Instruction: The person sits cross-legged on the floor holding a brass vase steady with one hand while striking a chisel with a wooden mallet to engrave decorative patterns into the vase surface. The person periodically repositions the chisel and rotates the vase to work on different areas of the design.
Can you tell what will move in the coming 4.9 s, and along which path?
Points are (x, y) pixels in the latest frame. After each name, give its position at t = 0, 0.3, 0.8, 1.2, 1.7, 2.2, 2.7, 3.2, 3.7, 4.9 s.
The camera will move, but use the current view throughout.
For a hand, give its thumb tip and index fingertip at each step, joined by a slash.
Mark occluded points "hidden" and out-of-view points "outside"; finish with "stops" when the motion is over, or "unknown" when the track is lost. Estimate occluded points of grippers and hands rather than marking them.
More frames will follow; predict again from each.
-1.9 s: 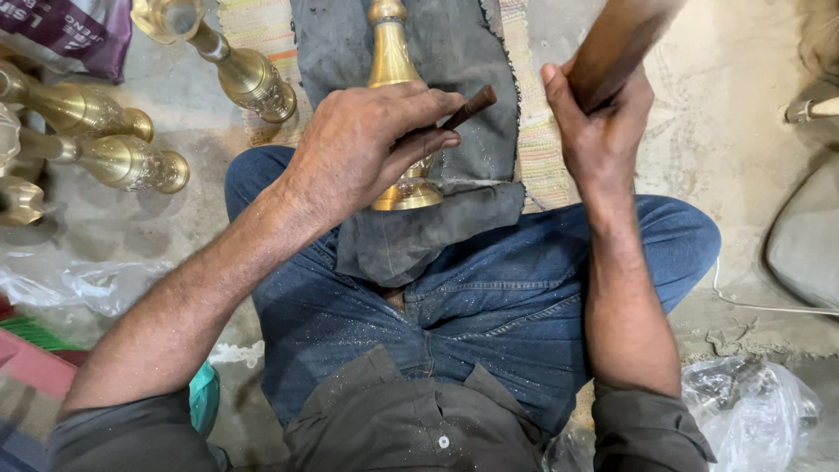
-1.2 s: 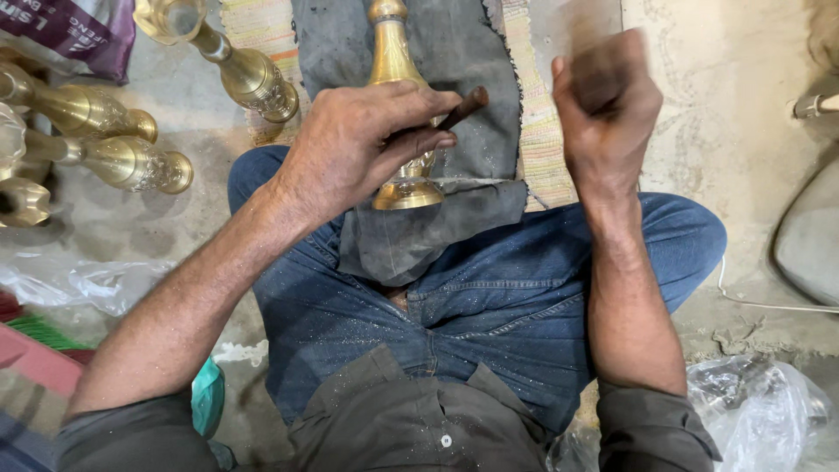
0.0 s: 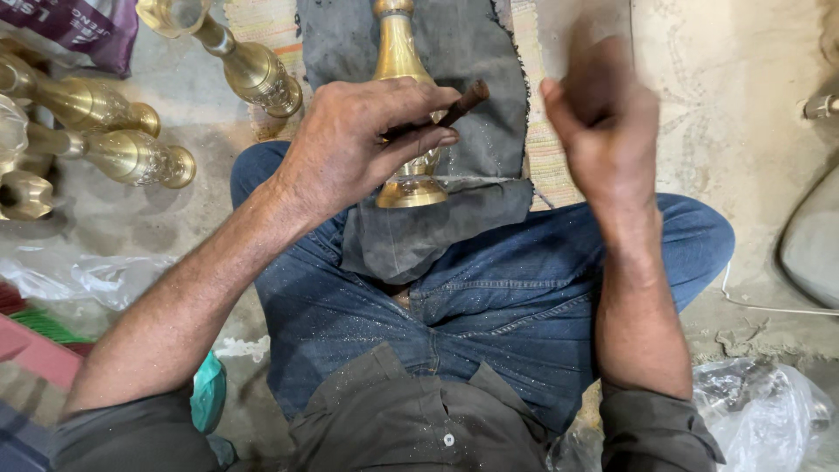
dark metal chisel: (452, 114) (449, 116) (447, 114) (445, 116) (447, 110) (444, 107) (440, 112) (441, 111) (438, 104) (334, 23)
wooden block mallet: (594, 76) (552, 93) (548, 91) (545, 93) (593, 64) (621, 57) (539, 93) (545, 94) (571, 69) (463, 82)
left hand: (448, 145)/(448, 98) (444, 151)/(450, 106) (446, 143)/(452, 95) (445, 147)/(450, 104) (444, 142)/(451, 96) (444, 140)/(447, 93) (444, 141)/(449, 99) (439, 141)/(442, 98) (438, 137)/(443, 90) (343, 30)/outside
right hand: (548, 94)/(574, 96) (563, 98)/(574, 88) (566, 94)/(579, 82) (543, 109)/(572, 92) (554, 99)/(579, 76) (570, 81)/(606, 38) (555, 121)/(577, 100) (554, 98)/(577, 91) (571, 94)/(595, 69) (440, 148)/(463, 88)

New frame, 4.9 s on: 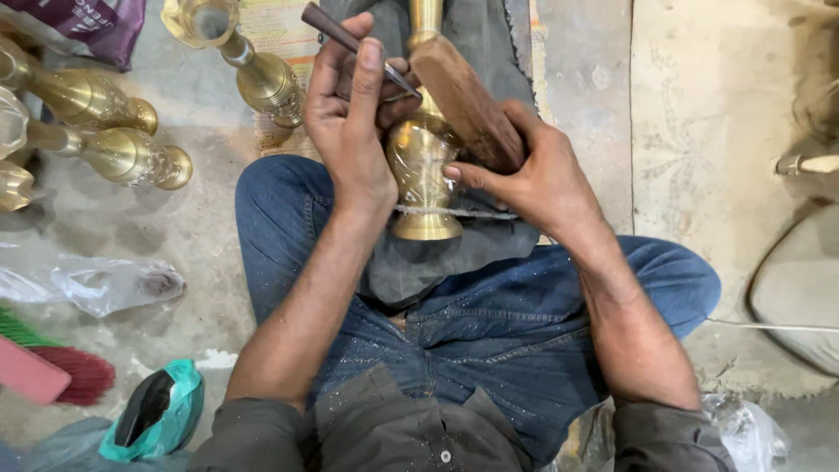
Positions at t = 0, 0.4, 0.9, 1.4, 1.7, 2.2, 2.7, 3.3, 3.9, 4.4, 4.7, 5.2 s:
engraved brass vase: (425, 128) (430, 125) (450, 117) stops
dark metal chisel: (359, 49) (391, 65) (461, 143) (459, 136) (459, 133) (456, 136) (455, 135) (447, 134) (444, 136) (439, 134) (440, 133) (428, 144)
wooden block mallet: (477, 115) (484, 104) (540, 73) (601, 66) (553, 95) (565, 111) (564, 98) (562, 104) (557, 103) (560, 95) (554, 85) (550, 102)
left hand: (369, 57)/(363, 24) (414, 96)/(408, 65) (460, 170)/(462, 131) (455, 170)/(456, 124) (459, 166)/(457, 119) (457, 163)/(452, 124) (456, 168)/(453, 126) (452, 163)/(444, 126) (453, 158)/(441, 124) (448, 159)/(440, 125) (450, 159)/(438, 123) (440, 159)/(425, 141)
right hand: (450, 177)/(476, 121) (474, 165)/(487, 134) (538, 96)/(558, 63) (549, 87)/(586, 52) (548, 116)/(563, 97) (567, 122)/(590, 104) (571, 132)/(597, 102) (571, 110)/(597, 95) (573, 116)/(592, 97) (569, 111)/(591, 86) (569, 110)/(588, 82) (581, 100)/(585, 78)

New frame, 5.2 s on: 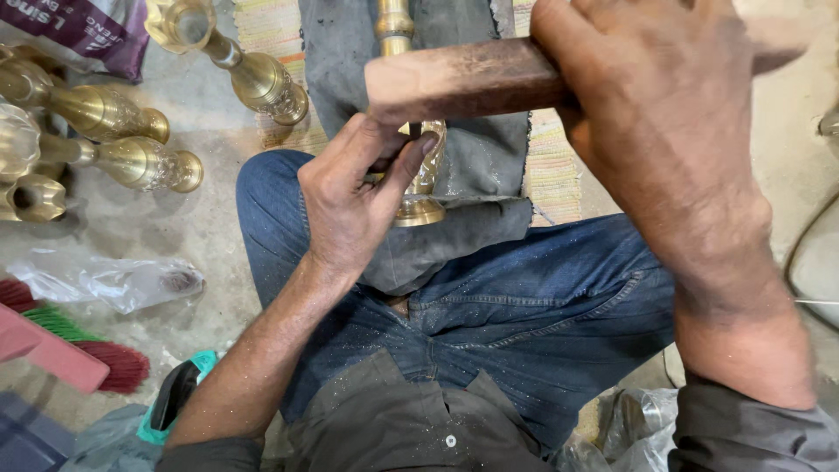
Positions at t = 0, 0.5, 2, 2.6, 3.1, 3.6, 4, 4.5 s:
dark metal chisel: (414, 130) (404, 128) hidden hidden hidden (397, 151) (392, 147) hidden
wooden block mallet: (531, 75) (531, 61) (516, 88) (516, 95) (513, 93) (509, 89) (504, 80) (512, 112)
left hand: (428, 145)/(410, 127) (417, 147)/(398, 119) (416, 160)/(398, 141) (414, 157)/(396, 137) (415, 160)/(395, 141) (416, 161)/(396, 155) (413, 160)/(391, 138) (410, 166)/(392, 154)
right hand: (566, 70)/(563, 45) (555, 74)/(552, 44) (572, 92)/(560, 62) (566, 87)/(548, 53) (560, 109)/(555, 77) (569, 95)/(552, 71) (551, 99)/(542, 62) (571, 109)/(560, 81)

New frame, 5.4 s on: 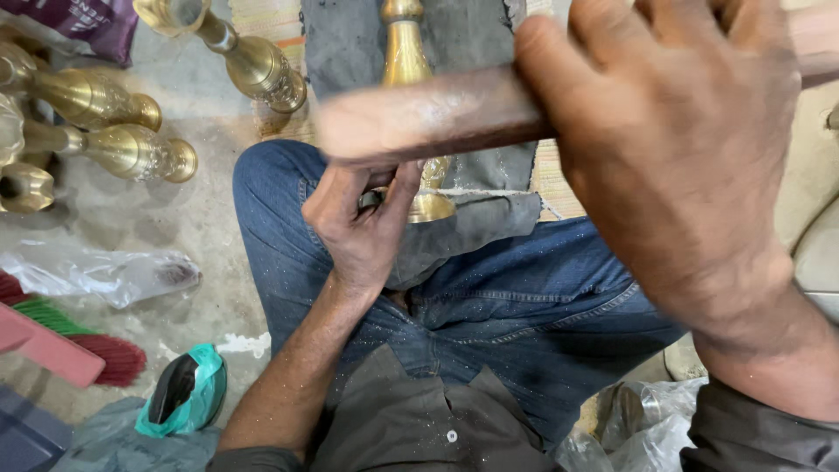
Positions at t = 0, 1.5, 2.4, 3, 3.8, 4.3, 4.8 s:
engraved brass vase: (409, 76) (409, 76) (406, 107) (415, 102) stops
dark metal chisel: hidden (427, 128) (355, 119) (433, 137) (421, 136) (416, 146) hidden
wooden block mallet: (522, 104) (552, 84) (459, 93) (513, 73) (551, 78) (540, 103) (542, 102)
left hand: (415, 155)/(398, 146) (443, 145)/(432, 122) (370, 138)/(353, 112) (440, 166)/(429, 127) (428, 158)/(420, 120) (426, 160)/(414, 137) (403, 156)/(372, 130)
right hand: (587, 109)/(574, 73) (568, 78)/(580, 61) (429, 146)/(462, 87) (518, 110)/(527, 48) (578, 104)/(582, 69) (574, 118)/(580, 92) (597, 104)/(594, 76)

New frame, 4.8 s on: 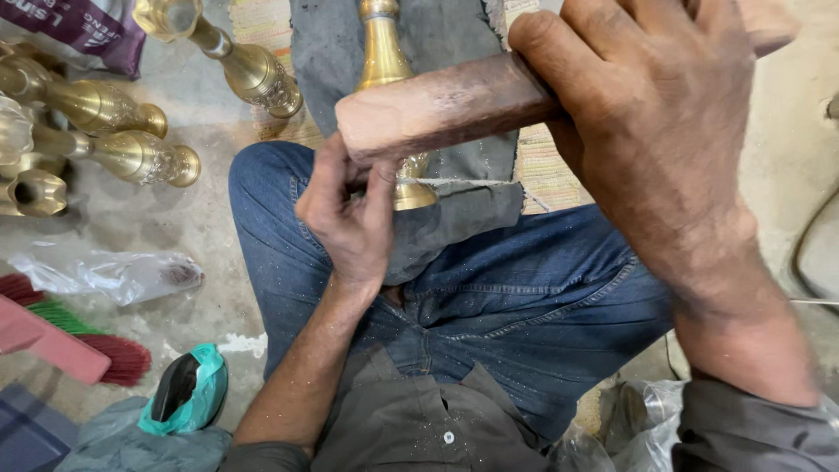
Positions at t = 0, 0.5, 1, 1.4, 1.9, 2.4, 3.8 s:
wooden block mallet: (518, 90) (506, 83) (501, 118) (509, 119) (511, 118) (510, 124) (490, 60)
left hand: (392, 152)/(361, 127) (396, 157)/(373, 144) (404, 174)/(374, 168) (401, 178)/(377, 178) (407, 176)/(375, 174) (399, 174)/(369, 162) (352, 130)/(330, 120)
right hand: (574, 91)/(565, 61) (579, 91)/(572, 72) (573, 98)/(578, 89) (572, 96)/(584, 96) (562, 99)/(586, 107) (560, 94)/(581, 99) (463, 96)/(493, 52)

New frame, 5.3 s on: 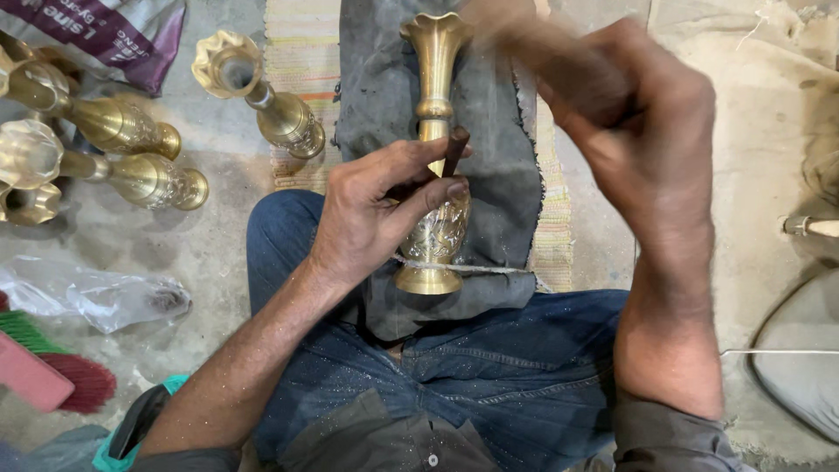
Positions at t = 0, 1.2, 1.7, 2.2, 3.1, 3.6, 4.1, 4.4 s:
dark metal chisel: (451, 160) (451, 163) (437, 158) (436, 158) (432, 129) stops
wooden block mallet: (570, 66) (534, 115) (534, 106) (536, 113) (508, 61) (533, 24) (499, 82) (501, 53)
left hand: (454, 195)/(455, 146) (454, 192)/(452, 145) (441, 189)/(448, 138) (438, 191)/(448, 148) (445, 158)/(443, 125) stops
right hand: (553, 102)/(573, 71) (543, 129)/(562, 91) (542, 114)/(574, 94) (533, 127)/(562, 96) (514, 76)/(528, 47) (507, 85)/(524, 47) (502, 96)/(520, 56) (509, 94)/(530, 56)

